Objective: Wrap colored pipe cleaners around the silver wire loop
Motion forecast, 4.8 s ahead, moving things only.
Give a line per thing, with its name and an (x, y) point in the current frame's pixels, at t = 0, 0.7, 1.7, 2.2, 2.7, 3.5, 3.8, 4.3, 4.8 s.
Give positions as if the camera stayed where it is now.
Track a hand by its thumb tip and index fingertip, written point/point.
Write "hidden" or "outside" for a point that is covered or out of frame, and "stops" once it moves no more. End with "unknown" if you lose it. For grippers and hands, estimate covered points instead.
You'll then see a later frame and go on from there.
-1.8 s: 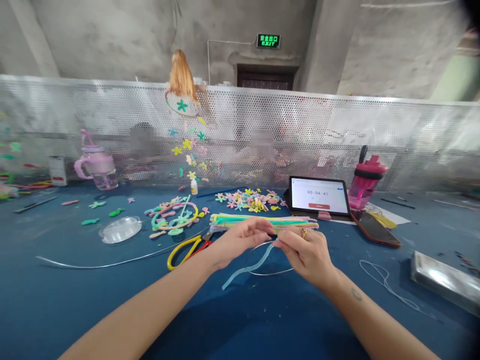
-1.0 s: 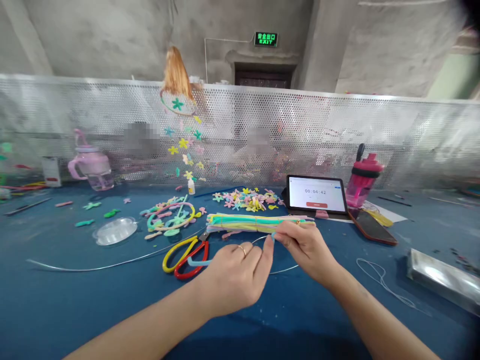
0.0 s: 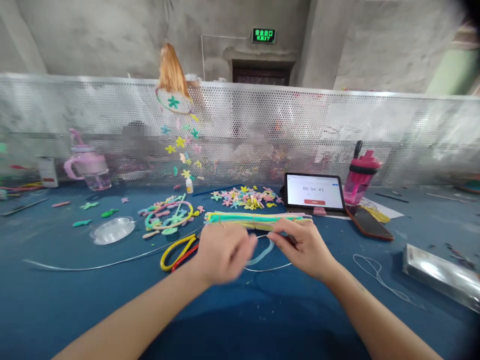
light blue pipe cleaner: (260, 256) (259, 226) (269, 238) (265, 245) (255, 272) (253, 284) (249, 299) (255, 287) (261, 225)
left hand: (254, 241)/(245, 254) (254, 222)/(260, 233) (253, 264)/(263, 248) (259, 248)/(251, 259) (258, 234)/(254, 257) (258, 233)/(268, 251) (269, 259)/(284, 278) (274, 288)/(276, 297) (258, 217)/(246, 232)
right hand: (271, 236)/(276, 244) (270, 236)/(276, 245) (268, 236)/(275, 241) (272, 233)/(277, 239) (275, 231)/(271, 234) (276, 232)/(278, 241) (273, 237)/(276, 249) stops

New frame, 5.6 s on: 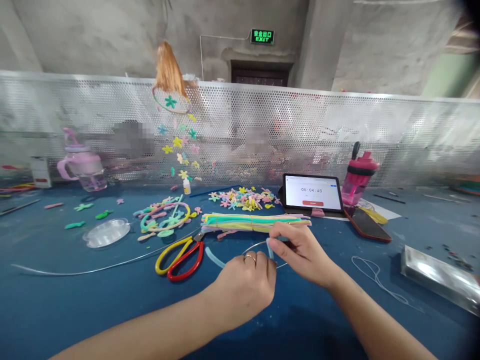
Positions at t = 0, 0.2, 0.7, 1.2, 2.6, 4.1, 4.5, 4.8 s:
light blue pipe cleaner: (271, 252) (271, 254) (241, 266) (263, 233) (242, 255) (257, 248) (251, 257) (263, 228)
left hand: (260, 270)/(263, 266) (265, 275)/(265, 262) (265, 246)/(265, 258) (257, 231)/(254, 247) (265, 240)/(260, 254) (261, 285)/(251, 280) (266, 241)/(271, 250) (257, 217)/(256, 232)
right hand: (269, 242)/(275, 250) (268, 243)/(275, 249) (268, 248)/(277, 260) (270, 236)/(278, 249) (264, 243)/(277, 254) (267, 236)/(289, 249) (268, 241)/(278, 255) (270, 235)/(287, 251)

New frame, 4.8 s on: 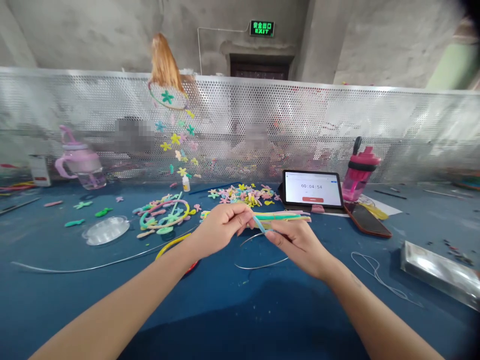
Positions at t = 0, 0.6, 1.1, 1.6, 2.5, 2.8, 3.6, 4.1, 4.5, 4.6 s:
light blue pipe cleaner: (259, 225) (264, 238) (254, 245) (259, 227) (262, 231) (266, 233) (258, 219) (266, 233) (252, 230) (258, 234)
left hand: (253, 214)/(252, 230) (249, 259)/(259, 243) (244, 222)/(241, 238) (256, 218)/(249, 233) (252, 248)/(257, 237) (255, 252)/(263, 239) (252, 210)/(249, 224) (258, 253)/(261, 250) (265, 269)/(258, 262) (258, 253)/(249, 258)
right hand: (267, 232)/(285, 248) (266, 231)/(287, 246) (263, 239)/(287, 248) (262, 237)/(287, 245) (267, 226)/(267, 231) (266, 226)/(277, 237) stops

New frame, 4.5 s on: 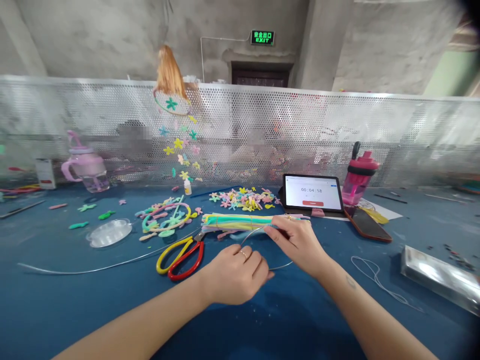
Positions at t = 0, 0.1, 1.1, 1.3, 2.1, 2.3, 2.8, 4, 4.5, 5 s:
light blue pipe cleaner: (253, 232) (259, 236) (261, 243) (259, 244) (259, 252) (253, 250) (260, 246) (253, 236) (258, 243) (259, 241)
silver wire loop: (267, 249) (268, 251) (260, 248) (259, 250) (249, 255) (252, 251) (259, 251) (252, 254) stops
left hand: (266, 269)/(259, 263) (259, 254)/(250, 258) (252, 266)/(256, 259) (251, 262)/(254, 253) (255, 250)/(257, 262) (249, 239)/(247, 256) (254, 267)/(251, 269) (245, 225)/(246, 240) (249, 264)/(252, 256) (244, 240)/(237, 259)
right hand: (267, 228)/(280, 240) (268, 228)/(280, 241) (263, 237)/(279, 249) (262, 238)/(280, 250) (255, 255)/(275, 263) (254, 256)/(276, 264) (261, 238)/(281, 251) (257, 242)/(283, 253) (259, 239)/(281, 251) (256, 247)/(280, 251)

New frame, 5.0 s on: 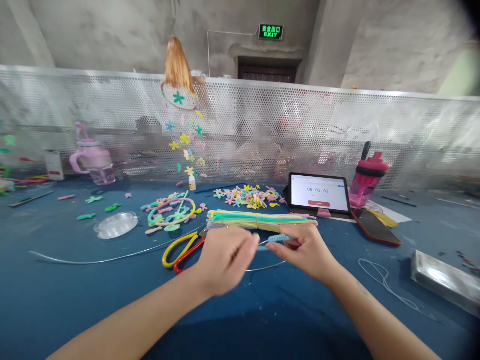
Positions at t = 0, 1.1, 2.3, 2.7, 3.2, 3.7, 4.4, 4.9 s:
light blue pipe cleaner: (271, 241) (270, 243) (265, 251) (264, 227) (269, 236) (269, 240) stops
left hand: (258, 239)/(250, 259) (265, 265)/(265, 258) (269, 249)/(266, 262) (253, 218)/(252, 232) (264, 259)/(267, 253) (257, 228)/(254, 238) (264, 244)/(264, 253) (264, 263)/(262, 260)
right hand: (268, 246)/(293, 252) (272, 237)/(294, 250) (271, 242)/(278, 250) (274, 236)/(277, 244) (274, 234)/(282, 246) (270, 238)/(287, 248) (272, 234)/(292, 247) (270, 239)/(297, 247)

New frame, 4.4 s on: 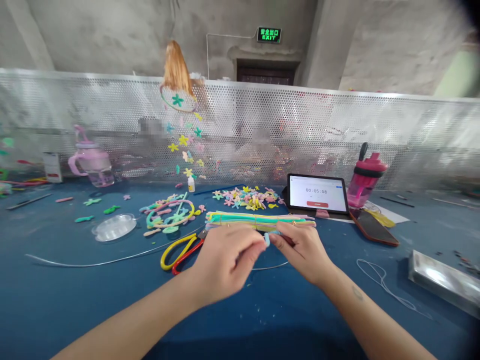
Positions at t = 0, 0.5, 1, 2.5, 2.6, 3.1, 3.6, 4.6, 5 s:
light blue pipe cleaner: (268, 238) (269, 240) (273, 237) (265, 248) (265, 250) (263, 232) (268, 240) (262, 254) (271, 254)
left hand: (260, 244)/(260, 253) (260, 263)/(259, 260) (264, 236)/(261, 253) (259, 233)/(260, 242) (263, 239)/(265, 253) (255, 227)/(255, 235) (264, 261)/(266, 254) (262, 244)/(255, 252) (268, 276)/(271, 270)
right hand: (269, 234)/(289, 247) (267, 239)/(293, 247) (268, 241)/(295, 250) (271, 239)/(272, 247) (271, 241)/(272, 251) (272, 239)/(274, 251) (271, 237)/(278, 249) (267, 262)/(287, 274) (270, 246)/(287, 262)

